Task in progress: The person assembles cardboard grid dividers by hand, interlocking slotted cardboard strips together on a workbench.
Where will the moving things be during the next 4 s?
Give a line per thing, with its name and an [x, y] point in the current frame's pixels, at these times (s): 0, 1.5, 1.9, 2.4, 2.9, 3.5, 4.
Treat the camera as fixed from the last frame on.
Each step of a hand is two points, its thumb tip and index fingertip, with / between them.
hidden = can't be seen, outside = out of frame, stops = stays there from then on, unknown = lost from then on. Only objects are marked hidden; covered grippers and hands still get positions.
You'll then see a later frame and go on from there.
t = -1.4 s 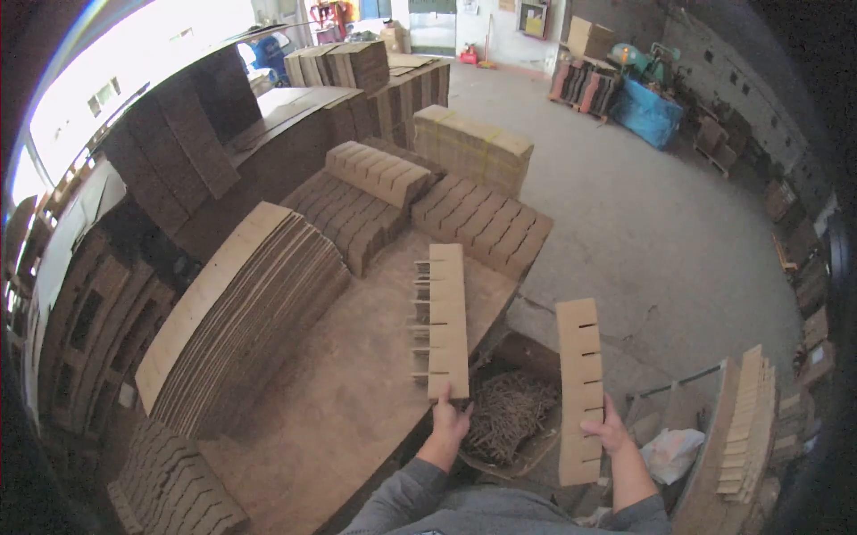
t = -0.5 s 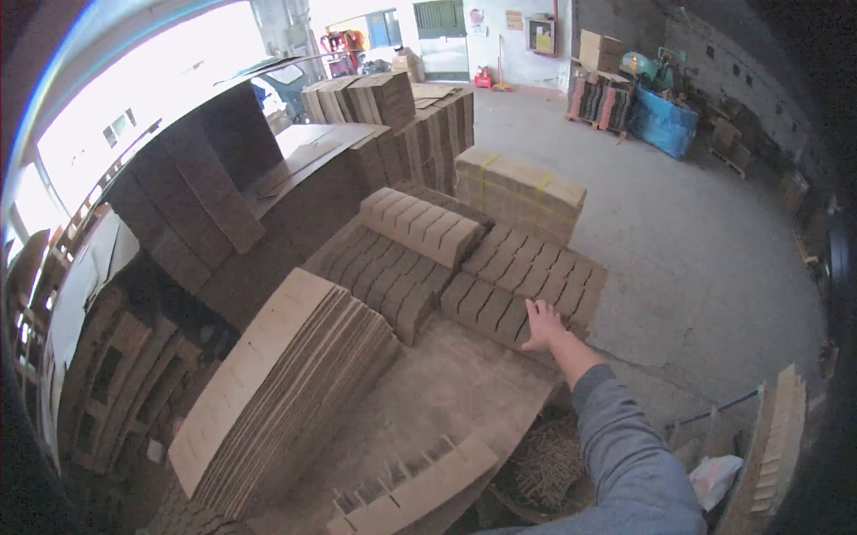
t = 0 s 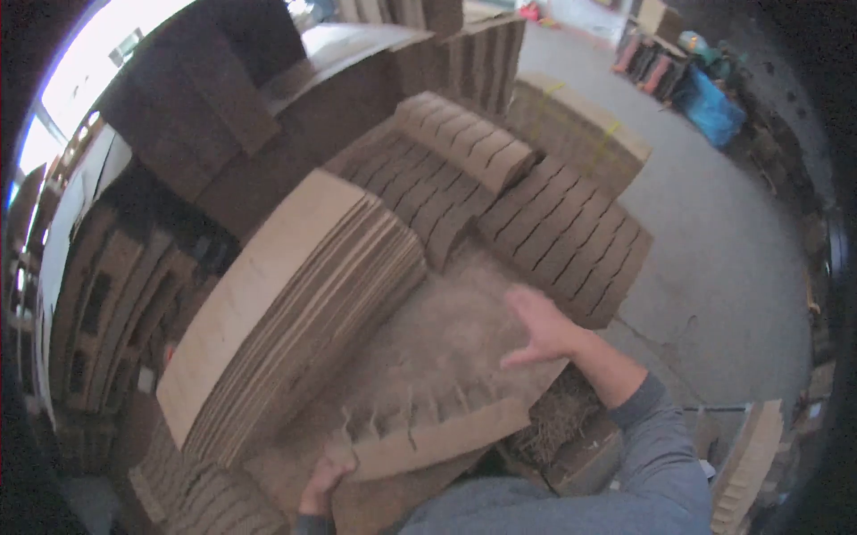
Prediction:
thick bundle of slotted cardboard strips: [428, 435] [433, 443] [518, 456] [606, 449] [572, 496] [575, 513] [591, 512]
left hand: [349, 470]/[340, 448] [357, 468]/[335, 415] [411, 448]/[424, 389] [594, 484]/[603, 429] [576, 522]/[573, 473] outside/[571, 490] outside/[593, 494]
right hand: [508, 352]/[521, 288] [504, 469]/[519, 423] [586, 498]/[584, 453] [609, 513]/[614, 479] outside/[587, 506] [599, 519]/[590, 524] [617, 485]/[607, 472]

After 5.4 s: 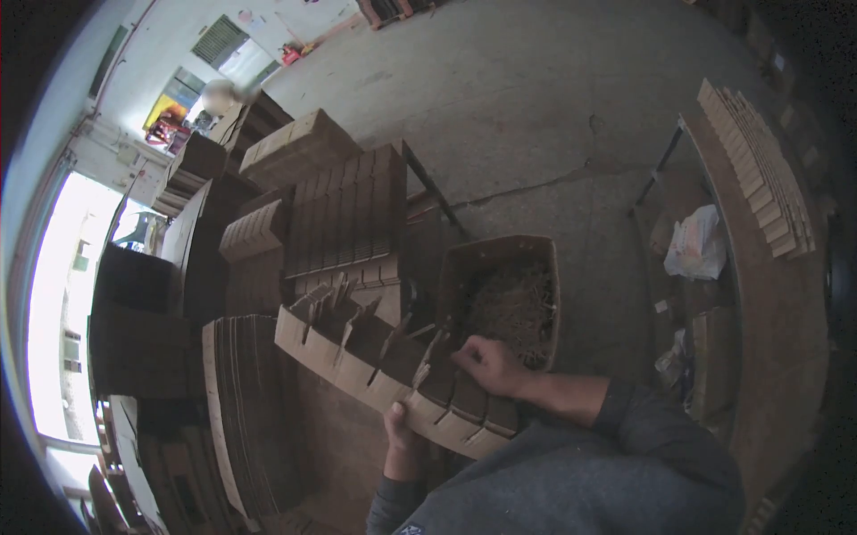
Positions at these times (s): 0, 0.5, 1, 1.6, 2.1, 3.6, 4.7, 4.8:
left hand: [394, 405]/[399, 361] [386, 391]/[394, 350] [362, 384]/[374, 342] [386, 371]/[393, 336] [377, 368]/[388, 332] [392, 371]/[402, 333] [344, 333]/[373, 299] [348, 332]/[376, 302]
right hand: [455, 357]/[461, 359] [454, 405]/[455, 343] [452, 430]/[442, 369] [440, 350]/[447, 358] [468, 312]/[473, 310] [443, 302]/[453, 310] [395, 332]/[415, 289] [380, 332]/[399, 305]

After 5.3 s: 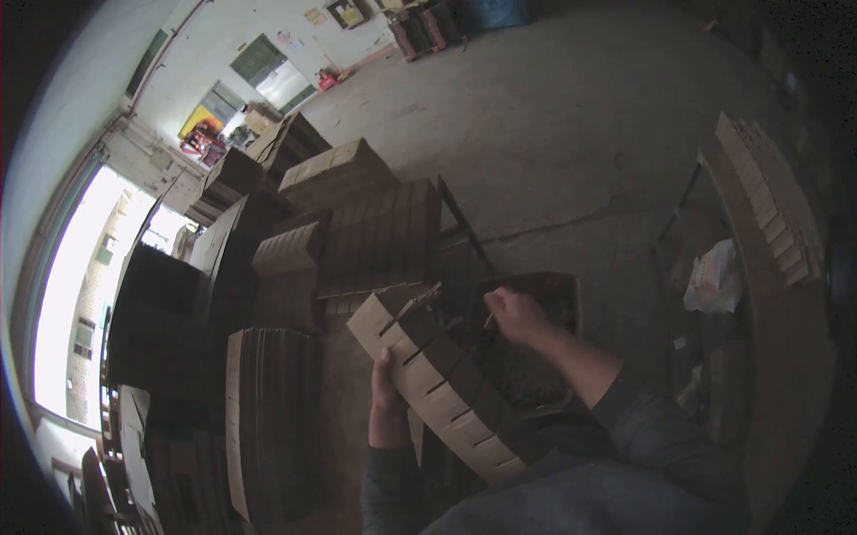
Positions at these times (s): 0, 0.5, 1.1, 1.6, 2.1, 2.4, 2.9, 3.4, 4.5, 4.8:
thick bundle of slotted cardboard strips: [435, 388] [439, 380] [436, 382] [423, 384] [391, 383] [403, 362] [434, 356] [360, 309] [357, 300] [367, 316]
thin bundle of slotted cardboard strips: [348, 302] [348, 302] [348, 302] [348, 302] [348, 302] [348, 302] [362, 297] hidden [356, 281] hidden
left hand: [386, 348]/[411, 321] [390, 341]/[415, 314] [385, 345]/[409, 318] [369, 355]/[391, 324] [325, 376]/[340, 346] [348, 358]/[361, 334] [339, 297]/[362, 302] [345, 273]/[342, 280] [366, 368]/[363, 356] [367, 377]/[363, 366]
right hand: [488, 288]/[497, 305] [476, 289]/[485, 284] [482, 268]/[489, 284] [488, 274]/[490, 287] [437, 367]/[445, 335] [418, 393]/[431, 334] [462, 384]/[473, 321] [411, 334]/[397, 288] [378, 322]/[384, 269] [399, 317]/[411, 276]

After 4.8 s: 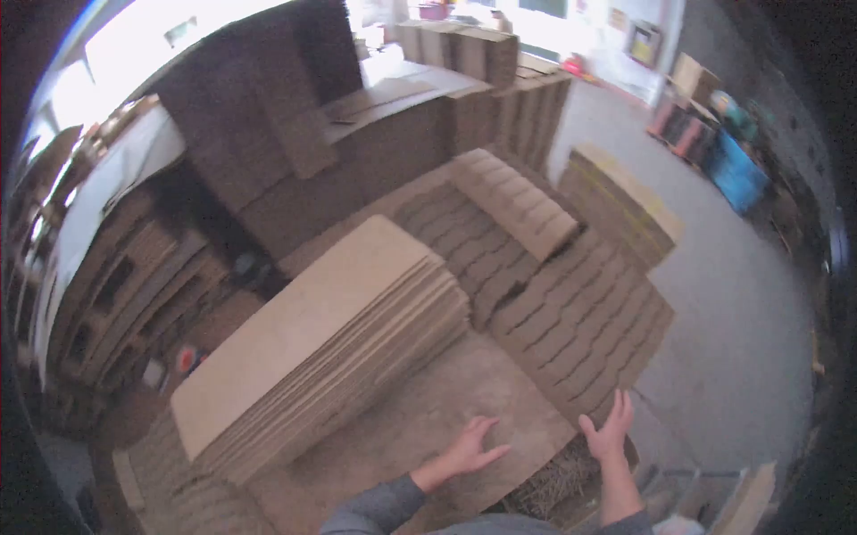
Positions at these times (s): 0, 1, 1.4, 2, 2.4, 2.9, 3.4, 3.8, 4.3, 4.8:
tall stack of die-cut cardboard sheets: [321, 341] [321, 341] [328, 355] [341, 358] [338, 373] [386, 429] [379, 424] [375, 445] stops
left hand: [507, 448]/[496, 420] [251, 508]/[265, 497] [281, 501]/[277, 500] [269, 495]/[254, 485] [252, 505]/[256, 508] [253, 502]/[262, 502] [202, 523]/[210, 500] [225, 531]/[227, 508] [232, 530]/[238, 519] [213, 513]/[237, 512]
right hand: [579, 416]/[615, 389] [502, 406]/[500, 415] [476, 314]/[474, 319] [470, 306]/[466, 319] [490, 333]/[472, 350] [548, 426]/[542, 415] [562, 409]/[563, 394] [529, 471]/[529, 451] [536, 465]/[543, 432] [409, 508]/[420, 462]

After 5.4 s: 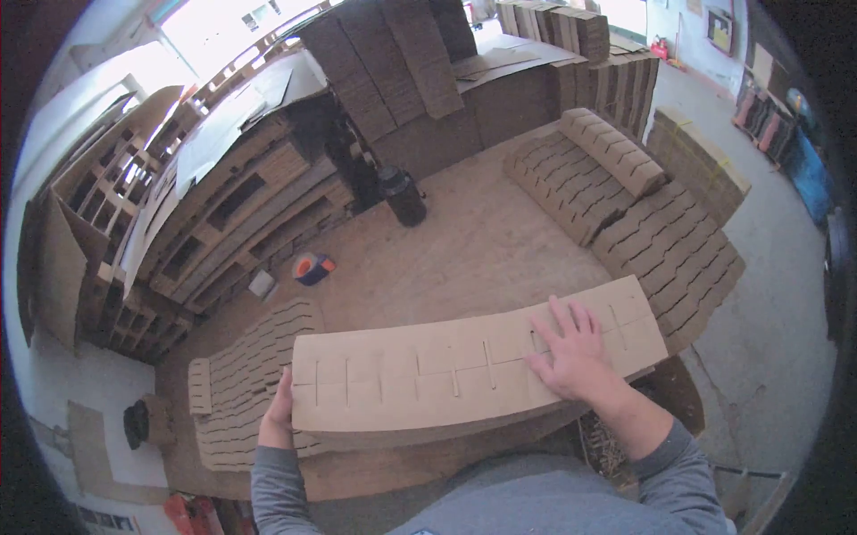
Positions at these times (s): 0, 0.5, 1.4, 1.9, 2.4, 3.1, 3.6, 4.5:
tall stack of die-cut cardboard sheets: [479, 368] [478, 366] [578, 340] stops
bundle of die-cut cardboard panels: hidden hidden [400, 264] [444, 302] stops
bundle of die-cut cardboard panels: hidden hidden [434, 392] [434, 392] [427, 394] [426, 396] [363, 358] [409, 260]
left hand: [287, 365]/[329, 364] [295, 374]/[310, 365] [323, 293]/[330, 284] [338, 297]/[345, 303] [352, 403]/[365, 407] [353, 409]/[359, 404] [284, 389]/[284, 372] [313, 314]/[335, 324]

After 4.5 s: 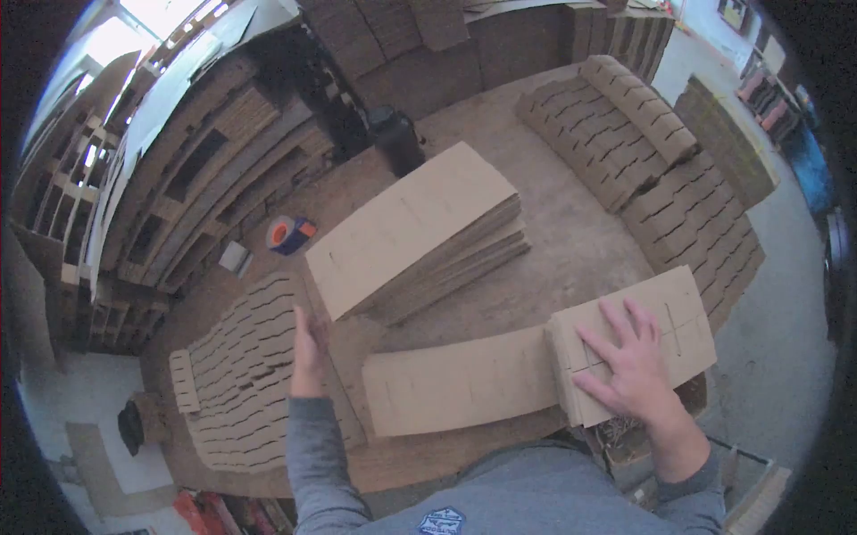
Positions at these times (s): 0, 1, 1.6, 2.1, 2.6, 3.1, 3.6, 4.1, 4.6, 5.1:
tall stack of die-cut cardboard sheets: [632, 345] [634, 347] [637, 344] [636, 349] [633, 351] [633, 340] [663, 350] [587, 322] [576, 283] [626, 286]
bundle of die-cut cardboard panels: [459, 383] [447, 397] [450, 395] [421, 398] [359, 221] [385, 213] [397, 216] stops
left hand: [296, 304]/[322, 307] [380, 408]/[369, 393] [378, 409]/[367, 390] [342, 426]/[332, 398] [256, 341]/[274, 315] [306, 263]/[291, 269] [500, 309]/[490, 259] [524, 290]/[537, 272] [523, 325]/[531, 293] [559, 242]/[591, 271]
right hand: [575, 379]/[581, 332] [578, 380]/[582, 333] [577, 381]/[581, 331] [571, 382]/[577, 333] [572, 379]/[576, 330] [567, 376]/[572, 326] [640, 387]/[672, 331] [638, 380]/[612, 383] [642, 317]/[605, 322] [644, 302]/[636, 302]

